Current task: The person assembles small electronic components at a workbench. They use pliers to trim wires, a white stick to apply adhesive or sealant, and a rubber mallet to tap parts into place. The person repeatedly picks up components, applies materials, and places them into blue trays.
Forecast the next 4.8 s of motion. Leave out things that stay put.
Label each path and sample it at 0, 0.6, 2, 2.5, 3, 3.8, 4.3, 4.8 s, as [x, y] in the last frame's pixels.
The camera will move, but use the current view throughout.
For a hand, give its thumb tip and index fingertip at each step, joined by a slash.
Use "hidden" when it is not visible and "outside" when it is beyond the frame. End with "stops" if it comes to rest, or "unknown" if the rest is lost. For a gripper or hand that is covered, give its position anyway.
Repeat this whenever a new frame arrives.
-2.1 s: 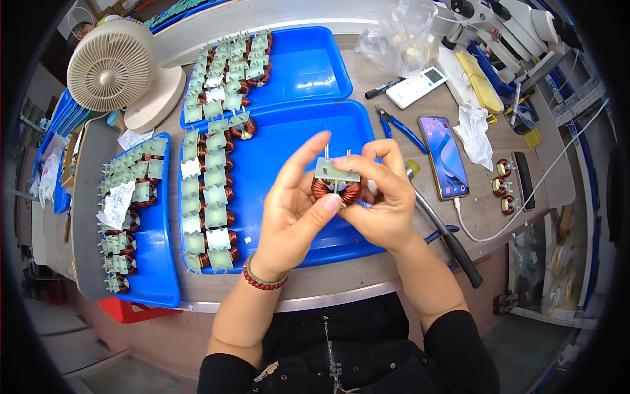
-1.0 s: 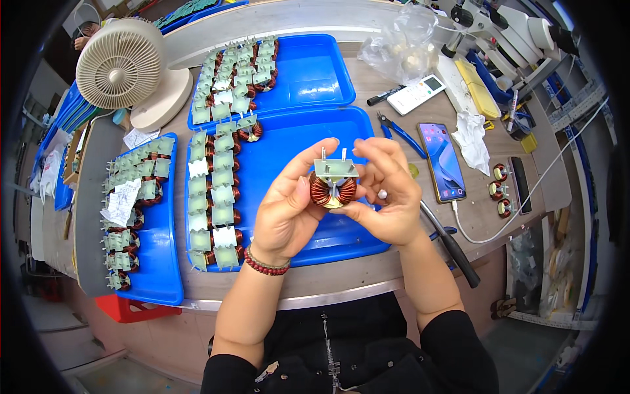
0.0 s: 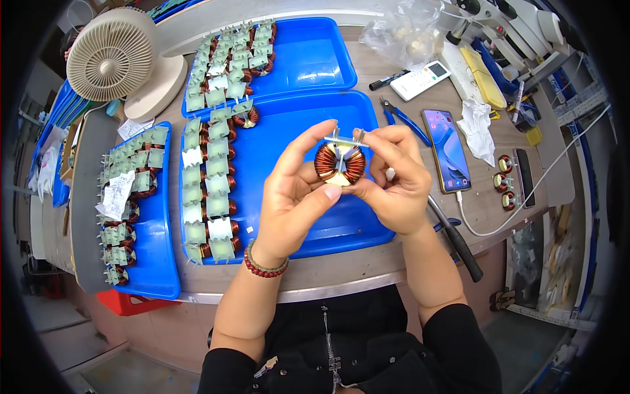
copper coil inductor with green board: [341, 161] [336, 165] [341, 163] [326, 182] [293, 198] [248, 130] [243, 129] [243, 129]
copper coil inductor with green board: [144, 182] [144, 182] [144, 182] [144, 182] [144, 182] [144, 182] [144, 182] [184, 189]
white stick: [390, 173] [383, 187] [383, 165] [380, 193] [333, 227] [336, 197] [354, 184] [345, 185]
left hand: [337, 186]/[324, 124] [332, 185]/[323, 128] [328, 175]/[325, 143] [313, 185]/[314, 129] [319, 224]/[313, 171] [252, 130]/[254, 119] [227, 135]/[229, 112] [162, 189]/[152, 166]
right hand: [338, 190]/[357, 135] [343, 185]/[352, 144] [351, 182]/[347, 150] [330, 206]/[348, 144] [320, 219]/[306, 200] [318, 187]/[317, 173] [331, 178]/[330, 166] [323, 179]/[323, 168]

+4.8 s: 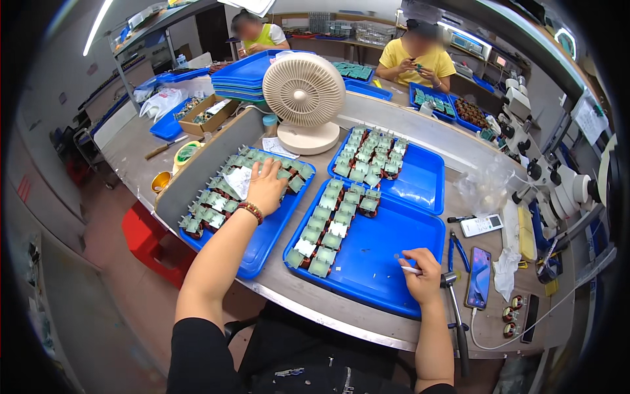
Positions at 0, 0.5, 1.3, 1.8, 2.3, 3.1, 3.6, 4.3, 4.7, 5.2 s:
copper coil inductor with green board: [323, 217] [388, 252] [417, 255] [412, 253] [404, 274] [415, 262] [416, 259] [412, 254] [383, 269] [384, 272]
white stick: [412, 270] [416, 281] [428, 276] [424, 257] [438, 253] [462, 261] [429, 283] [422, 272] [444, 262] [411, 268]
left hand: [277, 203]/[283, 184] [376, 271]/[396, 232] [413, 267]/[417, 238] [405, 266]/[413, 237] [398, 272]/[404, 255] [394, 264]/[432, 251] [409, 267]/[429, 203] [414, 251]/[417, 240] [379, 275]/[383, 253] [381, 283]/[392, 264]
right hand: [401, 261]/[406, 253] [391, 285]/[404, 245] [408, 269]/[425, 243] [402, 269]/[419, 236] [416, 250]/[418, 242] [462, 242]/[452, 238] [404, 275]/[428, 240] [399, 271]/[416, 243] [445, 249]/[433, 247] [397, 268]/[403, 271]

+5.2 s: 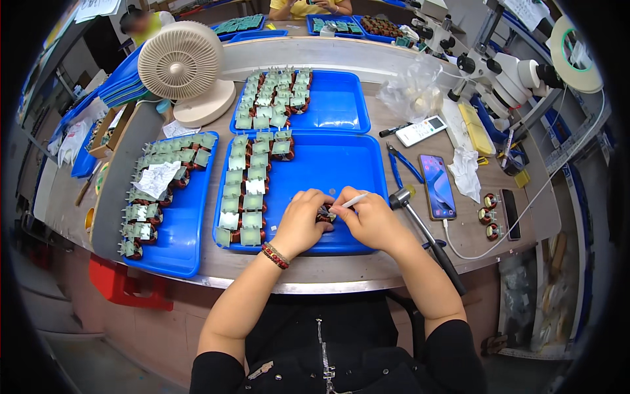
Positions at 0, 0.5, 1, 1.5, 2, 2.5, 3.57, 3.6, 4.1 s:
white stick: [350, 202] [343, 206] [351, 204] [351, 213] [343, 209] [347, 210] [327, 194] [328, 194] [337, 199]
rubber mallet with black handle: [427, 236] [427, 236] [427, 236] [427, 236] [427, 236] [427, 236] [421, 233] [422, 232] [452, 201]
left hand: [328, 227]/[331, 203] [327, 228]/[329, 207] [327, 228]/[328, 205] [329, 229]/[328, 206] [328, 228]/[329, 209] [329, 229]/[328, 207] [330, 199]/[328, 197] [330, 200]/[328, 198] [337, 207]/[335, 204]
right hand: [335, 207]/[343, 207] [328, 209]/[337, 208] [333, 210]/[342, 208] [333, 215]/[342, 212] [327, 213]/[335, 210] [332, 215]/[342, 210] [395, 212]/[403, 199] [407, 215]/[416, 202] [437, 191]/[429, 161]

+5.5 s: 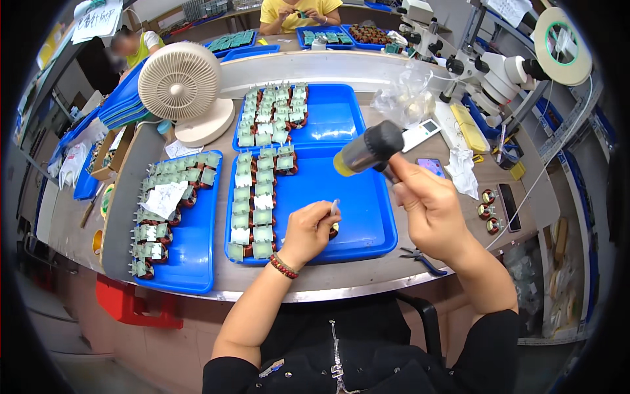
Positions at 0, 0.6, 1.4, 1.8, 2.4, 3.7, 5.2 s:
copper coil inductor with green board: [333, 230] [333, 230] [329, 227] [327, 229] [355, 205] [352, 188] [349, 192]
white stick: [335, 208] [333, 208] [315, 230] [349, 204] hidden [385, 204] [378, 209]
rubber mallet with black handle: [413, 195] [439, 216] [438, 234] stops
left hand: [334, 214]/[334, 215] [335, 214]/[336, 213] [330, 231]/[327, 213] [330, 241]/[328, 211] [349, 228]/[341, 146] [338, 198]/[339, 170] [330, 193]/[336, 168]
right hand: [391, 197]/[377, 164] [426, 207]/[422, 182] [339, 222]/[333, 205] [340, 206]/[331, 200] [351, 221]/[351, 184] [356, 208]/[366, 175] [352, 217]/[359, 179]

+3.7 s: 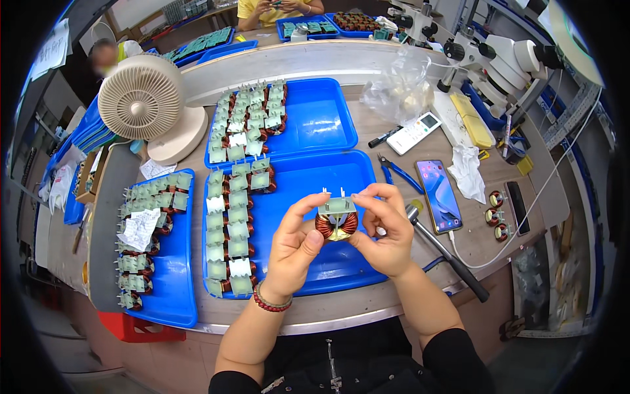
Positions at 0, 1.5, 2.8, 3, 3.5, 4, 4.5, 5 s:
copper coil inductor with green board: [337, 220] [333, 226] [293, 226] [272, 209] [269, 204] [266, 200] [263, 195] [263, 195]
white stick: [380, 231] [371, 240] [331, 234] [337, 222] [335, 233] stops
left hand: [319, 232]/[321, 193] [308, 229]/[319, 187] [301, 237]/[300, 210] [269, 216]/[274, 198] [277, 194]/[281, 185] [271, 203]/[283, 187] [183, 207]/[187, 189] [182, 212]/[178, 195]
right hand: [344, 235]/[354, 198] [340, 247]/[346, 206] [322, 231]/[319, 212] [324, 224]/[323, 209] [329, 234]/[323, 224] stops

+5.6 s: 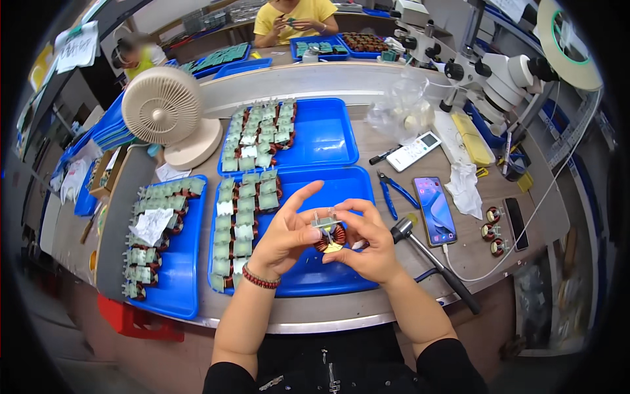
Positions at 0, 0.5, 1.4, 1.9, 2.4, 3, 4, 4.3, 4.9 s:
copper coil inductor with green board: [330, 234] [331, 231] [323, 224] [326, 236] [328, 233] [295, 145] hidden hidden hidden
white stick: [358, 245] [362, 249] [366, 243] [366, 261] [364, 249] [313, 139] [359, 181] [358, 194] [340, 228]
crumpled white paper slip: [152, 226] [152, 226] [152, 226] [152, 226] [152, 226] [152, 226] [152, 226] [156, 216] [303, 244]
left hand: [321, 232]/[321, 184] [315, 235]/[320, 209] [310, 229]/[329, 206] [303, 236]/[335, 218] [306, 231]/[326, 204] [314, 222]/[300, 200] [201, 240]/[189, 216] [160, 232]/[157, 226] [326, 288]/[323, 269]
right hand: [325, 262]/[332, 213] [325, 258]/[336, 218] [333, 248]/[349, 202] [334, 256]/[337, 226] [335, 259]/[348, 214] [296, 159]/[302, 138] [342, 186]/[358, 161] [344, 197]/[356, 177] [328, 243]/[322, 219]

